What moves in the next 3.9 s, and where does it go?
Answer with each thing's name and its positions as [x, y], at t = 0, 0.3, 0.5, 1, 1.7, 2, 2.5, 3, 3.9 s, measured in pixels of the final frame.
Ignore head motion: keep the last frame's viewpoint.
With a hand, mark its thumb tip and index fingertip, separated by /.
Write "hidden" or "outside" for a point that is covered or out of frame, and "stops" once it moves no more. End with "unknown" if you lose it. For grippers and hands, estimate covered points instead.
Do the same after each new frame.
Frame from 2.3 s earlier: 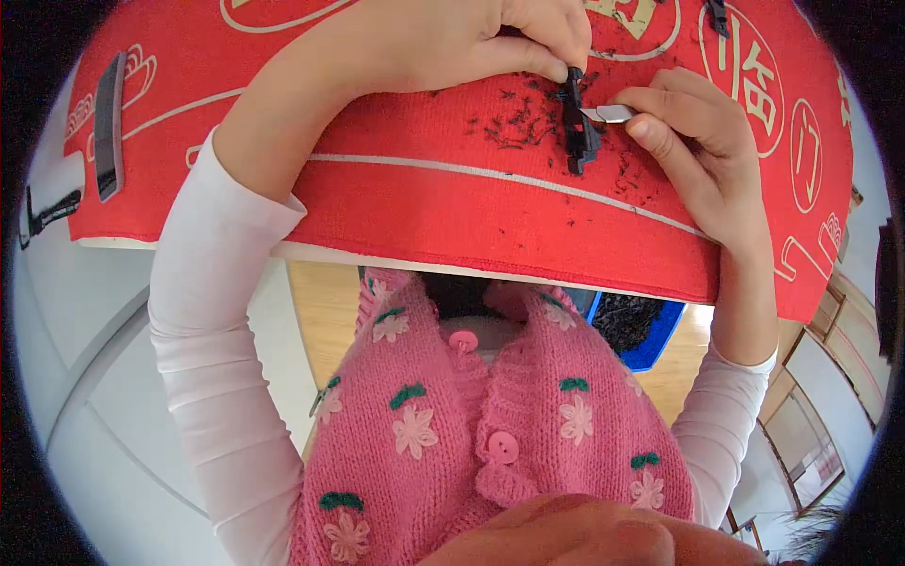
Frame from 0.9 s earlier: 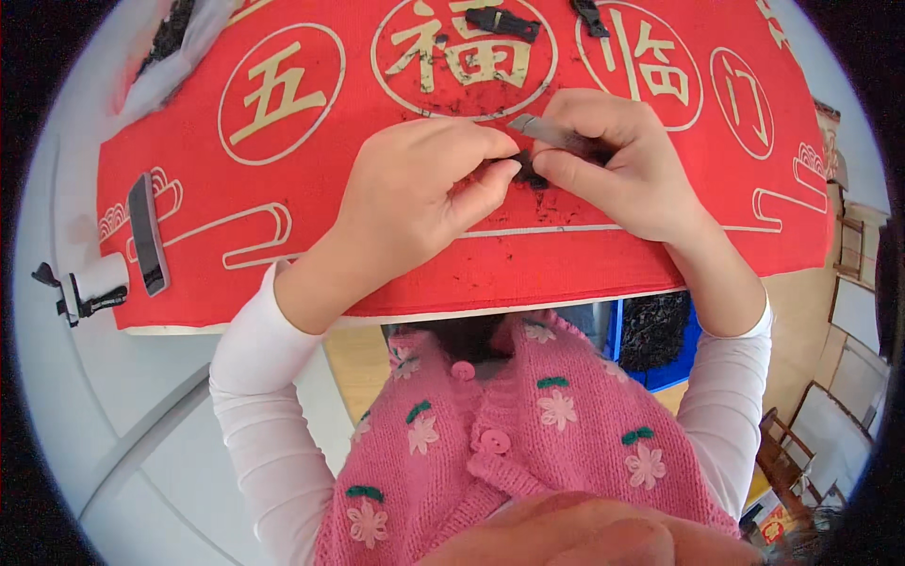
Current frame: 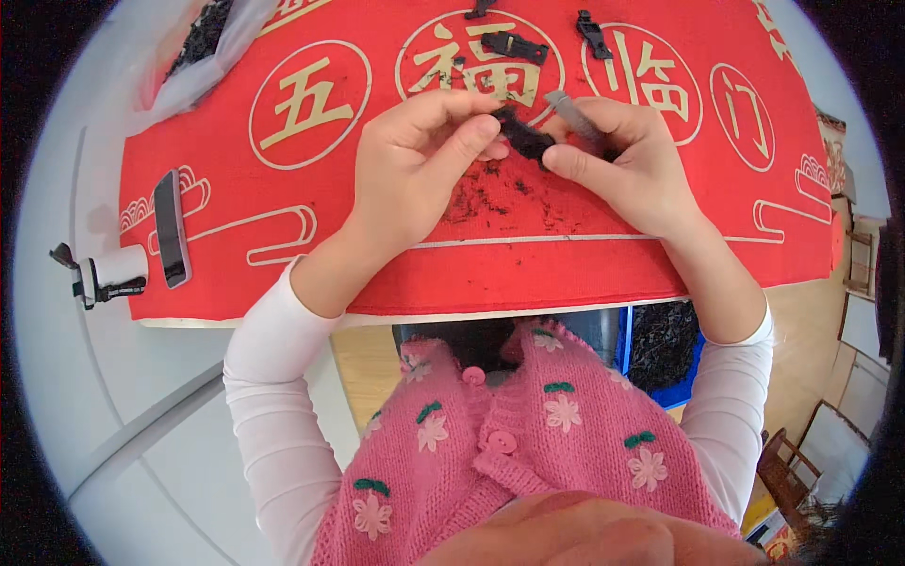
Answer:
black plastic buckle: [523, 136] [508, 126] [492, 109] [507, 114] [513, 127] [512, 127] [513, 120] [531, 146] [522, 136]
silver utility knife: [584, 125] [591, 126] [596, 93] [564, 123] [564, 123] [565, 119] [605, 83] [600, 130] [642, 73]
left hand: [494, 133]/[499, 112] [512, 148]/[520, 115] [494, 127]/[511, 104] [489, 124]/[502, 108] [491, 138]/[507, 119] [491, 137]/[509, 114] [492, 136]/[501, 117] [517, 163]/[512, 146] [499, 141]/[516, 124]
right hand: [554, 161]/[547, 150] [548, 152]/[546, 136] [571, 116]/[556, 97] [555, 138]/[550, 113] [555, 137]/[551, 115] [555, 132]/[552, 111] [582, 104]/[568, 89] [558, 144]/[554, 144] [592, 80]/[586, 82]

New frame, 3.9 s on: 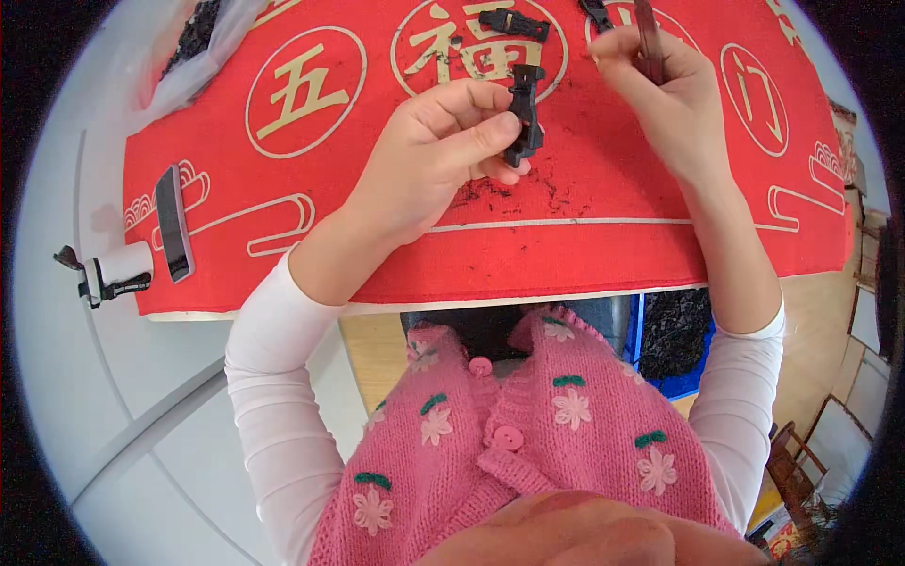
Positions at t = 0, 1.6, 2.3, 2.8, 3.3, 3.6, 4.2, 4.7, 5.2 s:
black plastic buckle: [525, 115] [479, 137] [481, 145] [482, 150] [483, 148] [487, 139] [480, 103] [475, 75] [467, 83]
silver utility knife: [651, 50] [539, 105] [529, 121] [527, 132] [550, 115] [553, 109] [616, 100] [565, 84] [562, 84]
left hand: [501, 120]/[518, 102] [477, 112]/[486, 124] unknown
right hand: [598, 56]/[592, 59] [549, 113]/[520, 102] [535, 126]/[505, 117] [539, 133]/[505, 125] [541, 127]/[512, 120] [545, 112]/[508, 101] [594, 73]/[577, 46] [580, 99]/[554, 68] [580, 102]/[546, 71]

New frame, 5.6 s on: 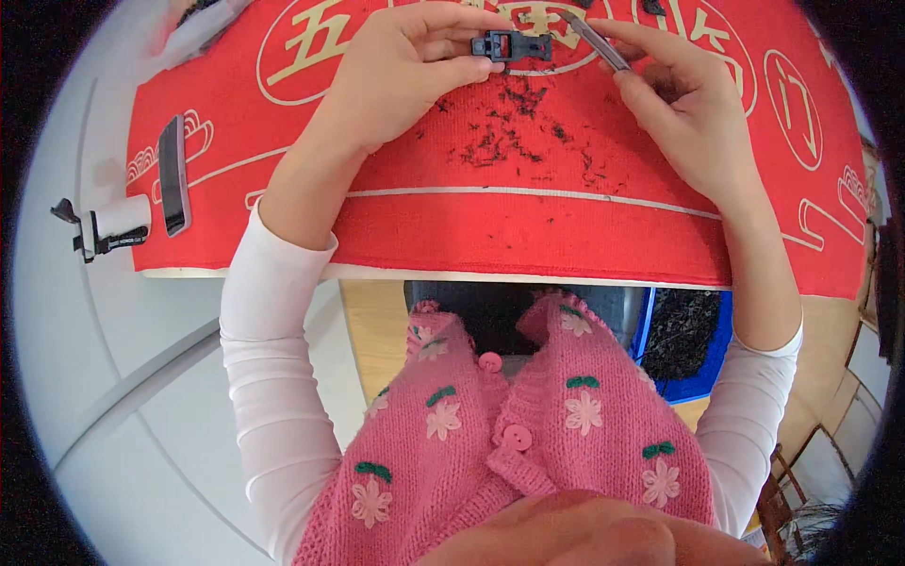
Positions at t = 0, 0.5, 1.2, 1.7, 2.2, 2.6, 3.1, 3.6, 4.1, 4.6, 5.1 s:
black plastic buckle: [511, 47] [511, 47] [506, 48] [504, 55] [507, 58] [509, 71] [514, 80] [512, 83] [509, 87] [510, 101] [477, 62]
silver utility knife: [614, 57] [611, 58] [621, 58] [619, 60] [616, 62] [613, 64] [616, 66] [619, 64] [618, 66] [616, 60] [558, 51]
left hand: [482, 74]/[506, 30] [486, 70]/[501, 32] [498, 63]/[498, 35] [508, 67]/[516, 35] [518, 71]/[524, 47] [504, 81]/[512, 57] [505, 97]/[512, 66] [485, 99]/[496, 62] [478, 103]/[479, 74] [495, 99]/[504, 84] [474, 41]/[487, 31]

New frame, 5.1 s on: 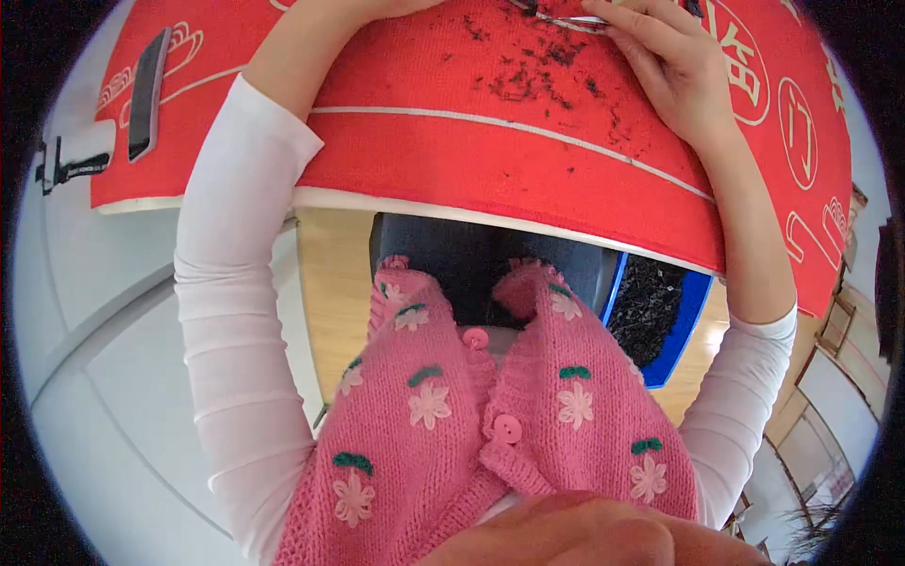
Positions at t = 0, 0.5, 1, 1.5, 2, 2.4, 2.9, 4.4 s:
black plastic buckle: [523, 6] [523, 8] [524, 12] [518, 10] [522, 2] outside outside [583, 12]
silver utility knife: [594, 21] [581, 14] [579, 15] [577, 16] [585, 10] [698, 13] [696, 16] [668, 30]
left hand: outside outside outside outside outside outside outside outside/[585, 1]
right hand: [614, 37]/[598, 19] [606, 31]/[589, 17] [605, 34]/[590, 19] [605, 38]/[593, 25] [612, 36]/[597, 21] [680, 16]/outside [680, 18]/outside [661, 31]/outside

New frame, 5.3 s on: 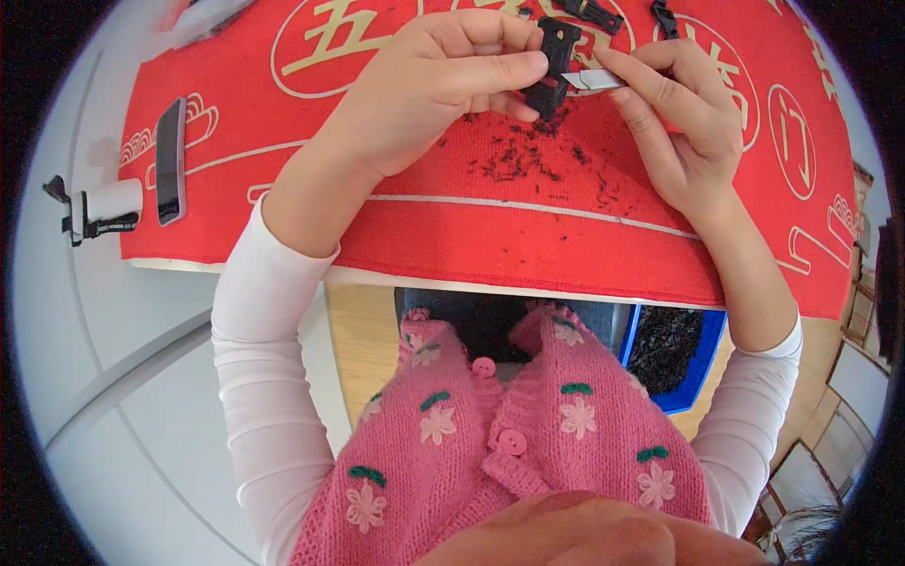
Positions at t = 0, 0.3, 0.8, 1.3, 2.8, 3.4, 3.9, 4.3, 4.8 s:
black plastic buckle: [552, 71] [552, 70] [553, 73] [544, 61] hidden [530, 71] [540, 74] [547, 80] [550, 79]
silver utility knife: [617, 78] [620, 79] [619, 74] [796, 141] [701, 513] [668, 108] [605, 99] [588, 95] [586, 94]
left hand: [536, 60]/[554, 60] [534, 61]/[554, 62] [537, 69]/[554, 63] [523, 59]/[546, 43] unknown
right hand: [611, 84]/[580, 45] [612, 89]/[581, 50] [619, 77]/[599, 37] [792, 148]/[734, 118] outside [676, 75]/[629, 57] [625, 115]/[595, 72] [620, 125]/[588, 81] [619, 126]/[588, 82]

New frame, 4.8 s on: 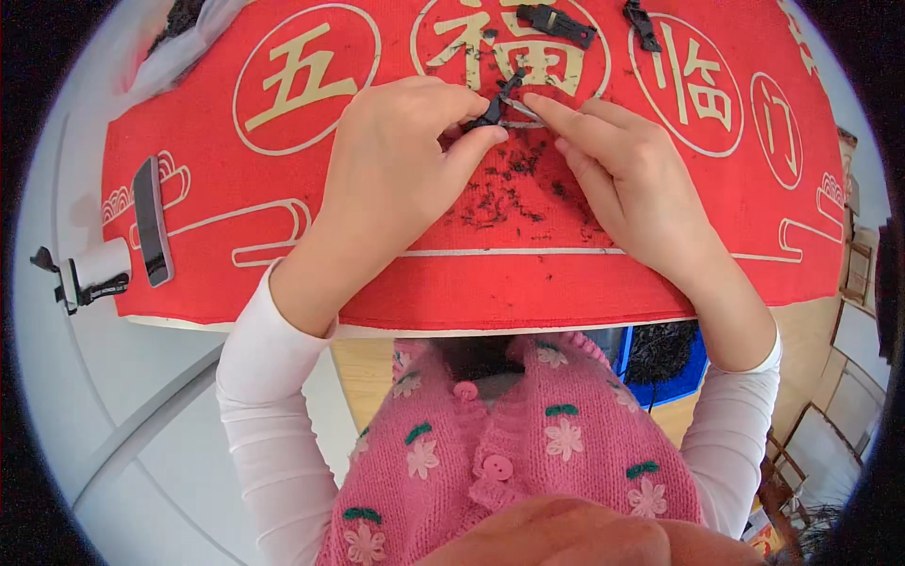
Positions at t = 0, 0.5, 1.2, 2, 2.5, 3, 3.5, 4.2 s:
black plastic buckle: [495, 106] [514, 113] [542, 124] [543, 131] [549, 121] [540, 117] [538, 117] [474, 91]
silver utility knife: [536, 116] [536, 113] [657, 83] [650, 74] [657, 108] [673, 118] [664, 112] [636, 77]
right hand: [575, 146]/[537, 103] [569, 140]/[539, 98] [620, 107]/[600, 66] [599, 97]/[604, 103] [590, 129]/[581, 122] [589, 143]/[592, 123] [591, 129]/[587, 111] [606, 103]/[593, 84]

